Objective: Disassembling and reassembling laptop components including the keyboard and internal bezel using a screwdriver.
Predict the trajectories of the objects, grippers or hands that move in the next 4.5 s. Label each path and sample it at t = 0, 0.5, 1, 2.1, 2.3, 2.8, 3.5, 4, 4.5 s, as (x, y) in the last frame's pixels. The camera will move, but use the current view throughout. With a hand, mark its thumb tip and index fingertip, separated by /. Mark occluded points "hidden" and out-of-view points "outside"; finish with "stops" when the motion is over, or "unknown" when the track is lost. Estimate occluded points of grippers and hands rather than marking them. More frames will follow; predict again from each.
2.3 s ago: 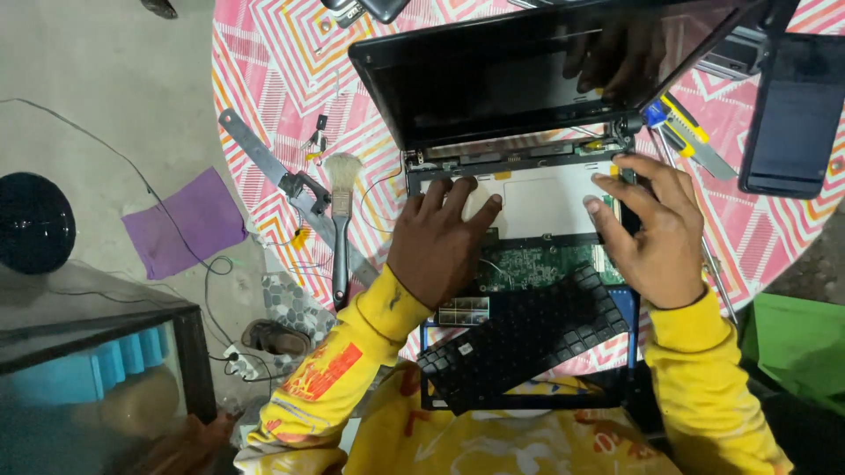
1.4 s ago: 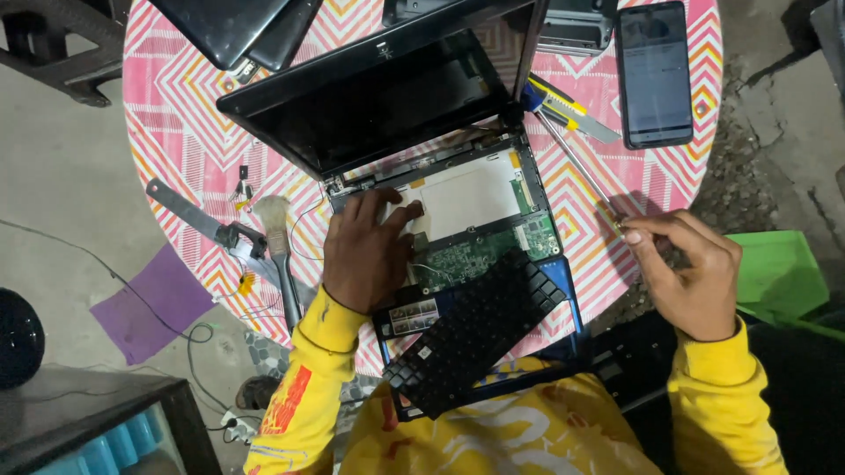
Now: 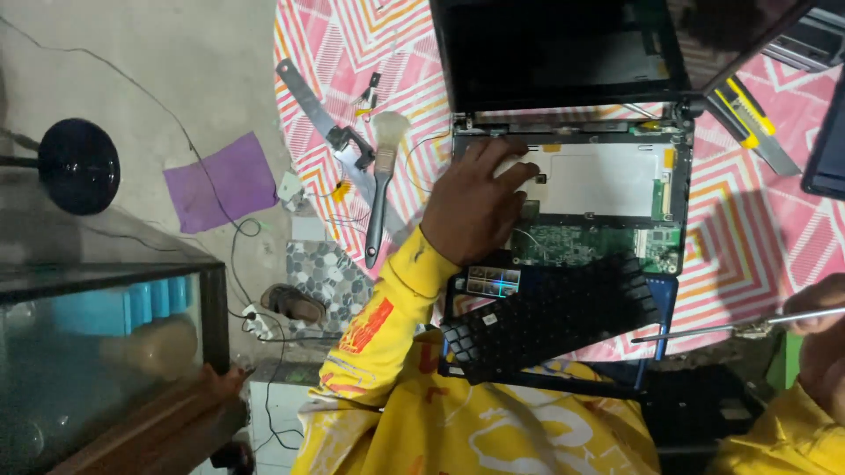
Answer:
long screwdriver with blue and white handle: (812, 314) (762, 294) (755, 321) (762, 327) (736, 239) (708, 202) (704, 195) (703, 185) (694, 178)
left hand: (517, 194)/(533, 171) (527, 267)/(544, 243) (507, 243)/(519, 238) (481, 258)/(494, 239) (472, 267)/(479, 244) (477, 283)/(485, 267) (484, 276)/(490, 261) (483, 272)/(490, 259) (483, 268)/(488, 256)
right hand: (838, 354)/(809, 324) (801, 301)/(775, 278) (810, 364)/(773, 317) (791, 342)/(762, 328) (769, 301)/(750, 257) (720, 235)/(700, 203) (707, 209)/(686, 181) (714, 202)/(686, 174) (706, 196)/(682, 169)

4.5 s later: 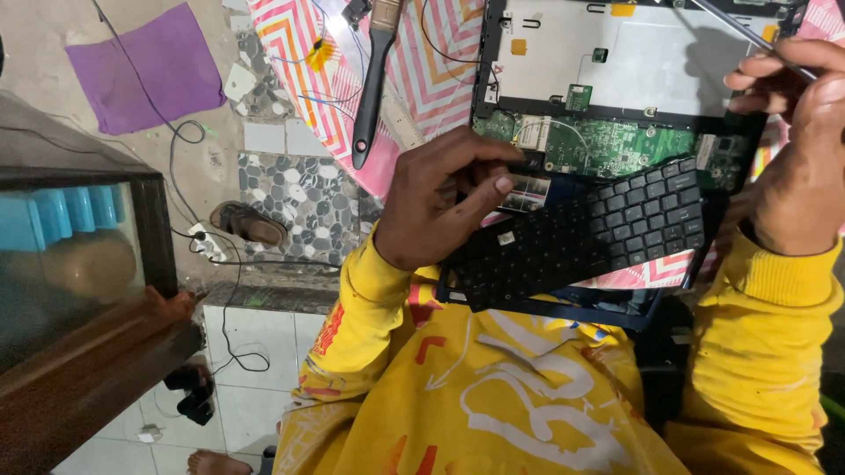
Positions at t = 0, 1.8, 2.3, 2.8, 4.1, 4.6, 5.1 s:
long screwdriver with blue and white handle: (796, 69) (791, 283) (791, 282) hidden (779, 63) (781, 62) (816, 209)
left hand: (511, 175)/(518, 159) (612, 289)/(626, 271) (549, 245)/(540, 252) (507, 137)/(507, 130) (511, 142)/(508, 143) (513, 147)/(514, 148) (612, 189)/(618, 116)
right hand: (839, 83)/(786, 54) (776, 243)/(754, 258) (766, 263)/(789, 266) unknown

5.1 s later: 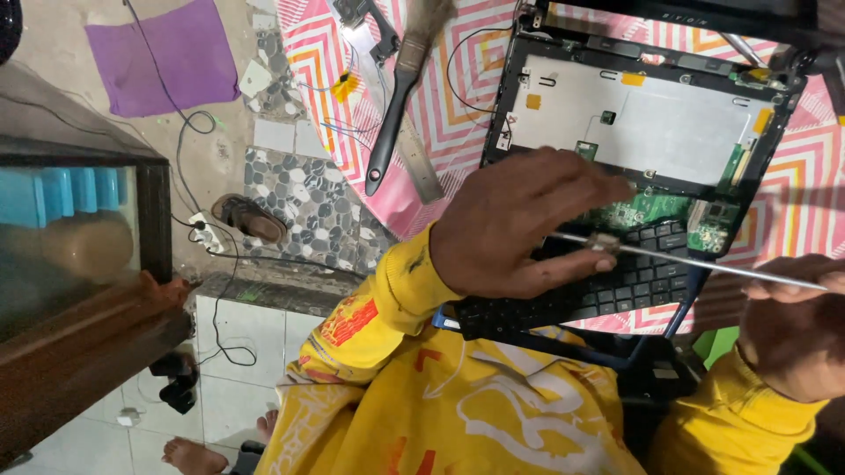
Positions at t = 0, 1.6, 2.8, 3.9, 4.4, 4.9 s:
long screwdriver with blue and white handle: (799, 282) (824, 187) (813, 182) (837, 308) outside outside
left hand: (614, 258)/(627, 196) (556, 192)/(557, 185) (571, 200)/(576, 192) (603, 213)/(608, 201) (635, 243)/(633, 245) (604, 226)/(601, 221)
right hand: outside/(827, 282) outside/(834, 216) outside/(807, 172) outside/(805, 294) (749, 280)/(706, 279) (832, 321)/(787, 304)

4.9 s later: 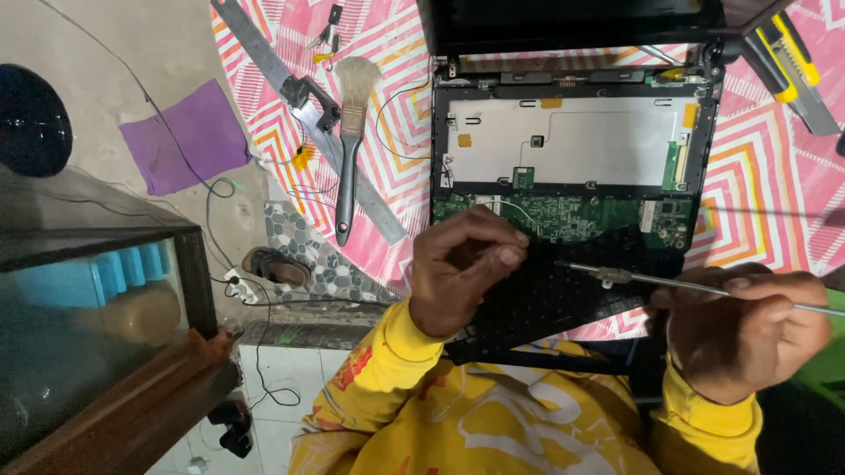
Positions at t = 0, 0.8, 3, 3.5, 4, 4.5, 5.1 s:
long screwdriver with blue and white handle: (799, 306) (761, 326) (817, 168) (801, 57) (796, 43) (812, 50) (837, 181)
left hand: (521, 252)/(520, 247) (522, 251)/(530, 240) (563, 236)/(564, 147) (567, 230)/(562, 145) (570, 231)/(564, 145) (573, 234)/(562, 145) (566, 224)/(560, 151)
right hand: (772, 309)/(737, 294) (722, 321)/(704, 302) outside/(842, 187) (824, 100)/(797, 95) (806, 73)/(780, 87) (775, 84)/(781, 88) (808, 207)/(777, 208)

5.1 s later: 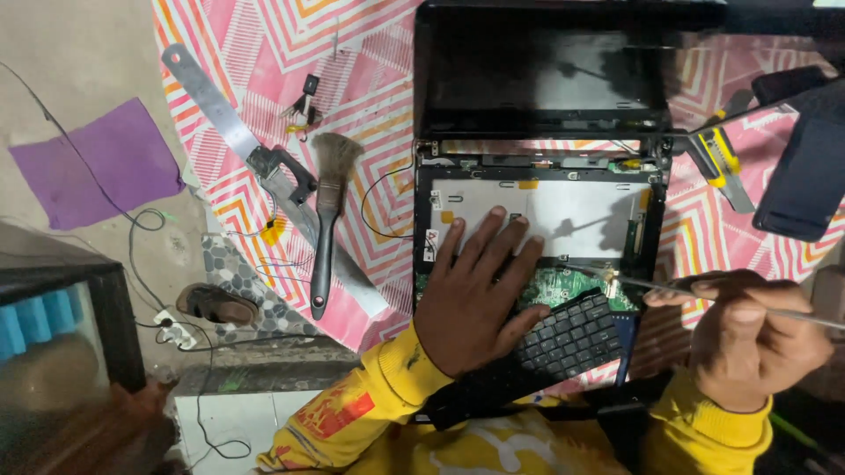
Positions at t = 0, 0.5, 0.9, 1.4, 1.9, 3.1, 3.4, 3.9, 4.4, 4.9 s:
long screwdriver with blue and white handle: (786, 314) (819, 364) (768, 363) (557, 220) (367, 180) (391, 175) stops
black laptop keyboard: (528, 359) (528, 359) (528, 359) (528, 359) (528, 359) (607, 319) (600, 255) (600, 222) (583, 220) (596, 219)
left hand: (552, 312)/(542, 242) (569, 356)/(572, 340) (602, 399)/(606, 359) (467, 421)/(458, 413) (373, 318)/(356, 338) (473, 322)/(449, 310) (487, 222)/(468, 202) (462, 210)/(455, 182) (440, 251)/(435, 186) (450, 254)/(445, 197)
right hand: (749, 304)/(719, 290) (753, 363)/(713, 347) (698, 358)/(675, 360) (578, 403)/(547, 343) (684, 335)/(682, 332) (706, 335)/(730, 322) (725, 279)/(744, 271) (724, 254)/(751, 238) (703, 251)/(718, 226) (712, 249)/(734, 221)

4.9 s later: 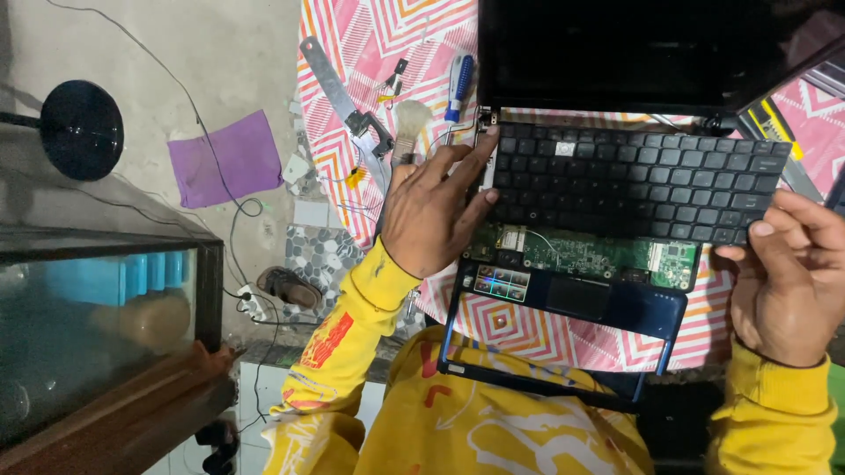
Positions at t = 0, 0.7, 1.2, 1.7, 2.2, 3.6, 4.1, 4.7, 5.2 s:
black laptop keyboard: (634, 185) (605, 186) (593, 189) (593, 189) (591, 188) stops
left hand: (492, 191)/(492, 134) (455, 212)/(475, 180) (475, 211)/(475, 180) (477, 215)/(477, 175) (485, 218)/(476, 172) (483, 208)/(479, 162) (486, 207)/(484, 164) (485, 202)/(484, 164) (485, 205)/(486, 155)
right hand: (759, 225)/(783, 198) (723, 225)/(740, 200) (710, 225)/(727, 197) (708, 224)/(721, 203) (685, 251)/(713, 202) (700, 247)/(720, 200) (695, 239)/(719, 200) (697, 237)/(707, 209) (698, 236)/(704, 208)

